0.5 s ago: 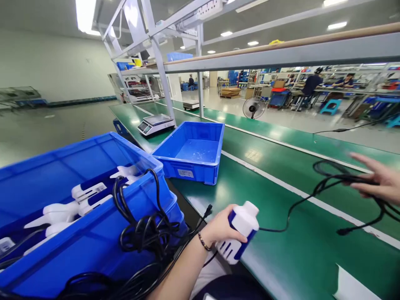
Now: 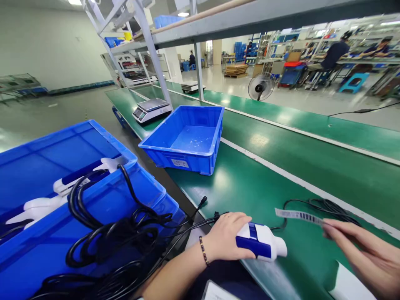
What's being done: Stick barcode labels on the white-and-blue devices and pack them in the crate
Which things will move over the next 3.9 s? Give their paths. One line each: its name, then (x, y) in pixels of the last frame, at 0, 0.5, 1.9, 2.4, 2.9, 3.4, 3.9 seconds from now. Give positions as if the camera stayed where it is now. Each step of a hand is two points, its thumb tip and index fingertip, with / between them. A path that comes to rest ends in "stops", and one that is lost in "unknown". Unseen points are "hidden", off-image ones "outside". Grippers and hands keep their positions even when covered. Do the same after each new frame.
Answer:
white-and-blue corded device: (256, 242) (260, 238) (254, 234) stops
barcode label: hidden (267, 237) (257, 244) stops
left hand: (255, 257)/(252, 219) (254, 244)/(247, 217) (232, 222)/(243, 221) (232, 222)/(244, 221) (232, 224)/(244, 221) (241, 234)/(244, 222) (233, 229)/(243, 221)

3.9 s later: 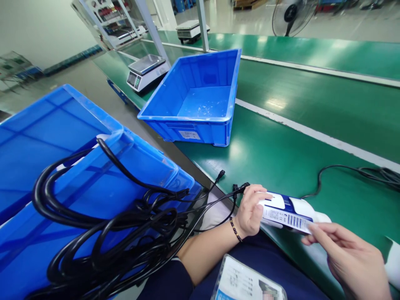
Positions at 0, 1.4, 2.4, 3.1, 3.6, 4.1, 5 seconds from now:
left hand: (262, 208)/(272, 198) (285, 230)/(273, 199) (285, 231)/(273, 199) (287, 237)/(273, 199) (289, 235)/(273, 199) (289, 233)/(274, 199) (282, 226)/(274, 200)
right hand: (307, 226)/(309, 229) (314, 224)/(317, 224) stops

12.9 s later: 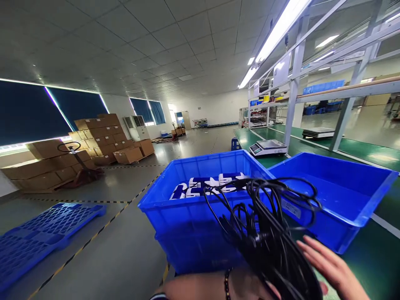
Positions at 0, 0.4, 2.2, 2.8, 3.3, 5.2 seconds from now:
bunch of black power cords: (266, 233) (249, 166) (228, 166) (201, 145) stops
blue crate of devices: (206, 192) (206, 192) (206, 192) (210, 190) (175, 186) (168, 166)
blue stacking crate: (197, 250) (197, 250) (197, 250) (218, 228) (201, 217) (181, 183)
left hand: (284, 267)/(305, 273) (233, 149)/(250, 154) (224, 190)/(226, 175) (144, 198)/(148, 201) unknown

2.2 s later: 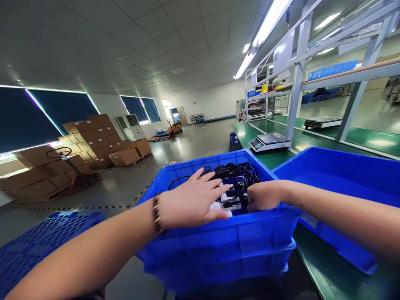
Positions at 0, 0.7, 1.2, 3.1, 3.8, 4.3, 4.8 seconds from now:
bunch of black power cords: (230, 176) (195, 151) stops
blue crate of devices: (216, 204) (207, 207) (163, 205) (155, 181) (199, 158) stops
blue stacking crate: (216, 267) (219, 269) (198, 243) (173, 203) (206, 186) stops
empty blue crate: (344, 196) (344, 196) (344, 196) (344, 196) (321, 193) (301, 207) (233, 202)
green metal frame cart: outside outside outside hidden (230, 226) stops
left hand: (228, 214)/(229, 189) (128, 222)/(134, 224) unknown
right hand: (249, 206)/(256, 210) (274, 209)/(260, 207) (226, 240)/(220, 237) unknown

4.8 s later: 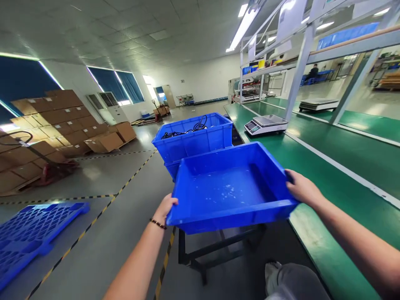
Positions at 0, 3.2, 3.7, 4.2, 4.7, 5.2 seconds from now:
white-and-blue corded device: hidden (391, 169) outside outside stops
empty blue crate: (230, 188) (237, 183) stops
right hand: (288, 183)/(281, 173) (386, 169)/(397, 175) outside outside unknown

